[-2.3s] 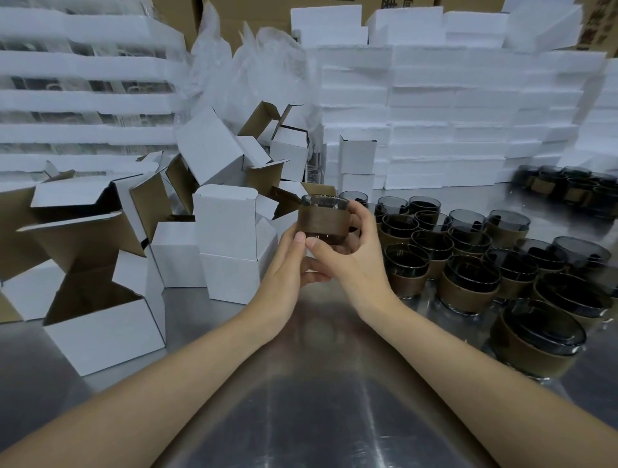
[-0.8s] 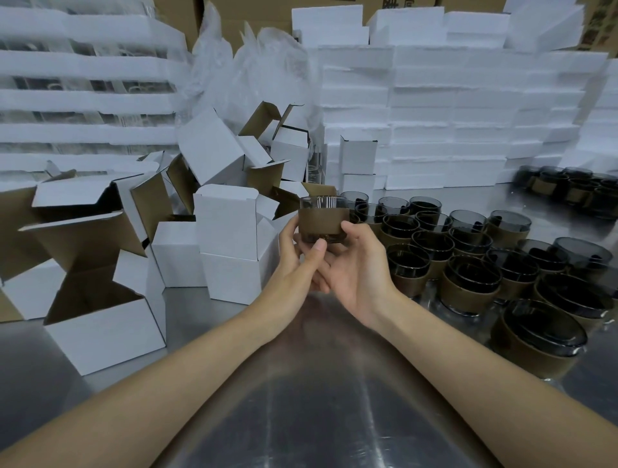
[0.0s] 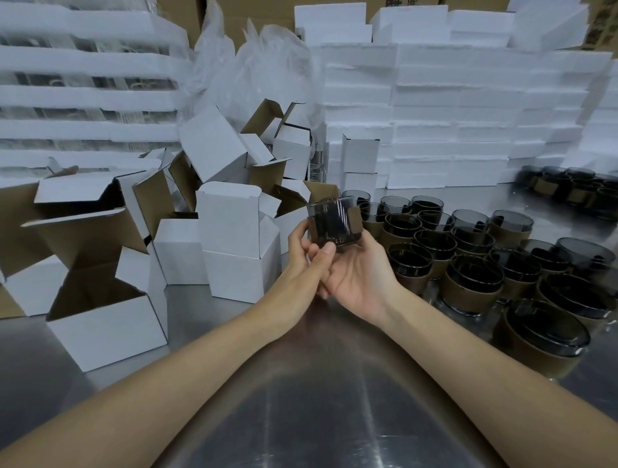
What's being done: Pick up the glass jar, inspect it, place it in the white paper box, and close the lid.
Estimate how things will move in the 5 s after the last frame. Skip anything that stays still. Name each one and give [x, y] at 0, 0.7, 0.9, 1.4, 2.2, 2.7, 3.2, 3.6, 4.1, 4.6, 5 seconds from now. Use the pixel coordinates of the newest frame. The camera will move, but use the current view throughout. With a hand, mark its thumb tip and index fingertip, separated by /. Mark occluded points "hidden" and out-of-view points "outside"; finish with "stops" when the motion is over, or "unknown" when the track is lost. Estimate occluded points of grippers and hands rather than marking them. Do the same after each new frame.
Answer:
smoked glass jar with brown sleeve: [334, 222] [336, 231] [334, 233] [326, 224] [340, 222] [336, 225] [343, 198] [330, 195] [317, 205] [320, 224] [314, 242]
small white paper box: [239, 256] [239, 256] [239, 256] [239, 256] [239, 256] [272, 268] [324, 260] [322, 265] [326, 269] [315, 258] [315, 263]
left hand: [336, 239]/[319, 209] [343, 258]/[319, 211] [338, 259]/[317, 210] [310, 231]/[323, 221] [320, 271]/[314, 213] [327, 284]/[311, 238] [323, 263]/[323, 249] [309, 241]/[306, 235] [306, 245]/[298, 241] [289, 239]/[290, 236] [286, 223]/[274, 214]
right hand: [350, 220]/[310, 224] [360, 216]/[322, 215] [353, 214]/[321, 215] [338, 211]/[321, 211] [359, 195]/[330, 205] [353, 203]/[353, 198] [367, 190]/[348, 200] [348, 197]/[332, 202] [344, 204]/[331, 215] [322, 226]/[327, 229] [344, 222]/[325, 214]

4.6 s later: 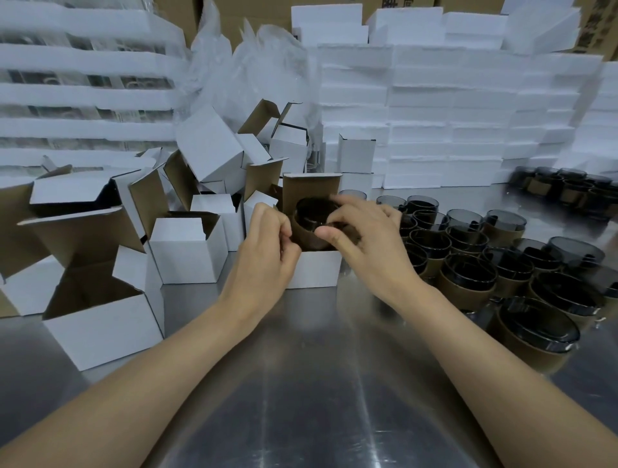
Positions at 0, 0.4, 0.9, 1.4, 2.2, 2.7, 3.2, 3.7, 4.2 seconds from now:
smoked glass jar with brown sleeve: [317, 223] [311, 241] hidden hidden hidden hidden hidden hidden hidden
small white paper box: [312, 257] [312, 261] [308, 262] [307, 262] [303, 255] [334, 185] [360, 114] [353, 119] [354, 117]
left hand: [286, 238]/[287, 234] [283, 222]/[271, 213] [291, 233]/[286, 230] [280, 211]/[300, 217] [309, 235]/[285, 210] [287, 215]/[291, 216] [294, 238]/[298, 232] [297, 240]/[305, 241] [291, 243]/[277, 199]
right hand: [319, 225]/[323, 228] [340, 221]/[322, 213] [331, 232]/[328, 195] [320, 227]/[316, 210] [296, 288]/[307, 233] [337, 224]/[346, 155] [368, 142]/[378, 99] [371, 130]/[363, 98] [315, 156]/[313, 114]

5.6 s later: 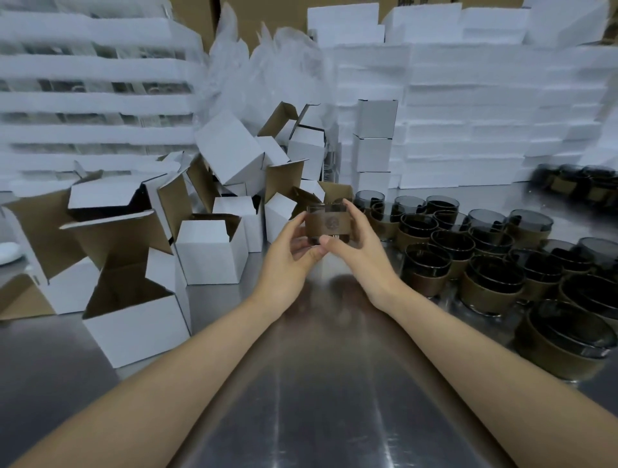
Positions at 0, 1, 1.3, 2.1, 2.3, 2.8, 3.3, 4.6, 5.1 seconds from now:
left hand: [327, 243]/[311, 210] [318, 253]/[334, 226] [320, 239]/[309, 224] [331, 240]/[313, 213] [328, 242]/[317, 211] [337, 245]/[308, 218] [339, 253]/[318, 189] [299, 212]/[327, 246] [310, 230]/[314, 212]
right hand: [321, 239]/[340, 202] [307, 249]/[343, 190] [326, 232]/[341, 211] [349, 221]/[317, 223] [349, 225]/[316, 226] [349, 225]/[329, 213] [346, 225]/[319, 216] [343, 208]/[307, 235] [343, 219]/[339, 207]

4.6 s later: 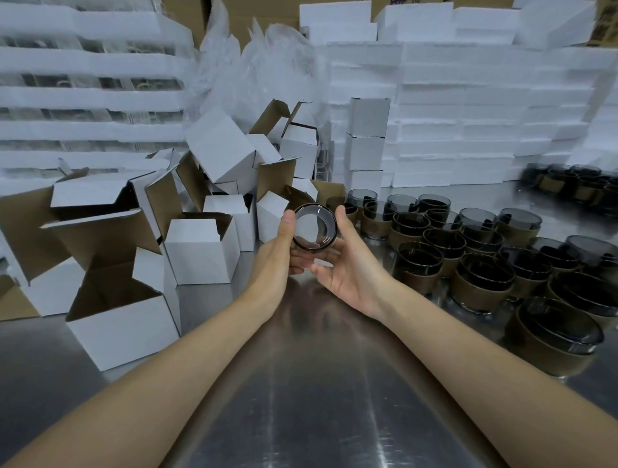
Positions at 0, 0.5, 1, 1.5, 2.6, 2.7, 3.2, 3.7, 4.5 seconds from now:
smoked glass jar with brown sleeve: [314, 227] [320, 217] [322, 217] [328, 203] [324, 212] [325, 213] [323, 231] hidden hidden
small white paper box: [277, 209] [277, 209] [288, 218] [301, 232] [319, 250] stops
left hand: [290, 211]/[319, 245] [302, 229]/[307, 211] [282, 247]/[297, 207] [297, 243]/[281, 200] [318, 240]/[304, 207] [318, 242]/[304, 210] [317, 238]/[308, 233] [299, 227]/[297, 200] [297, 220]/[305, 217]
right hand: [336, 207]/[299, 233] [336, 218]/[331, 205] [330, 220]/[343, 199] [343, 204]/[345, 188] [327, 230]/[339, 207] [329, 230]/[333, 207] [333, 230]/[326, 202] [338, 226]/[360, 183] [328, 226]/[322, 216]

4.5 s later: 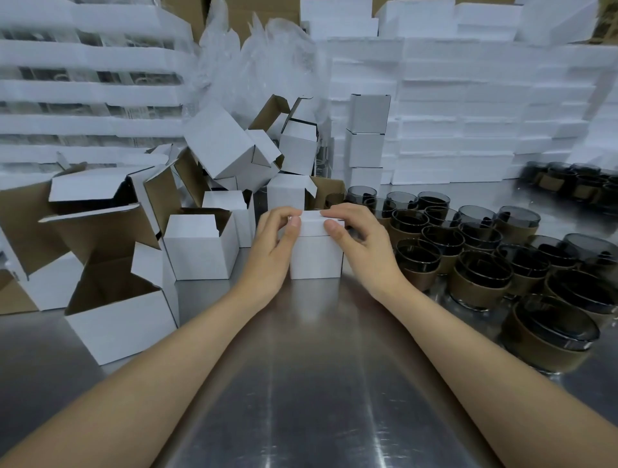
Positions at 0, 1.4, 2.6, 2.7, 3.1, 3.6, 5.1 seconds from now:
small white paper box: [316, 247] [317, 229] [396, 174] [393, 180] stops
small white paper box: [201, 244] [201, 244] [201, 244] [201, 244] [201, 244] [201, 244] [310, 243]
left hand: [296, 216]/[305, 214] [297, 210]/[296, 205] [280, 217]/[313, 234] [280, 217]/[313, 233] [287, 211]/[318, 235] [302, 239]/[308, 233] [312, 227]/[282, 186]
right hand: [327, 222]/[321, 213] [323, 257]/[328, 197] [402, 197]/[413, 158] [412, 186]/[411, 162] [414, 168]/[405, 158] [344, 245]/[332, 258] [338, 214]/[336, 200]

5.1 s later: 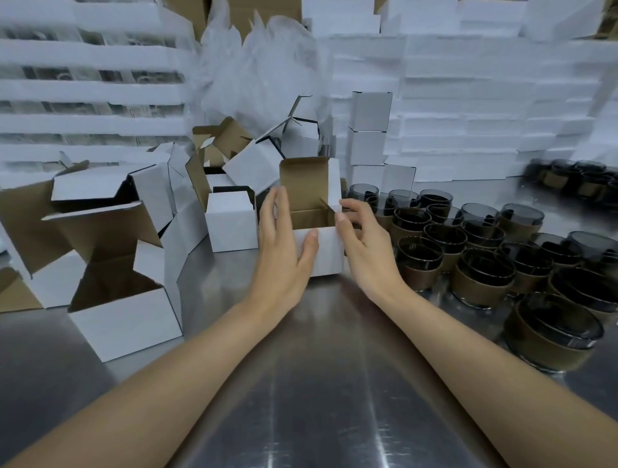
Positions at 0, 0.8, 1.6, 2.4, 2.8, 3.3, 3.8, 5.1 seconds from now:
smoked glass jar with brown sleeve: [419, 262] [419, 262] [338, 250] [346, 207] [317, 217] [318, 218] [316, 214] [335, 217]
small white paper box: [311, 241] [313, 236] [295, 232] stops
left hand: [313, 226]/[283, 184] [314, 241]/[279, 210] [311, 248]/[297, 207] [339, 249]/[313, 195] [318, 243]/[300, 200] [322, 244]/[288, 185] [315, 238]/[306, 202] [328, 238]/[312, 190]
right hand: [339, 212]/[337, 198] [345, 227]/[354, 210] [341, 277]/[333, 221] [317, 230]/[361, 182] [320, 245]/[328, 193] [319, 243]/[329, 183] [314, 239]/[343, 166] [327, 243]/[342, 197]

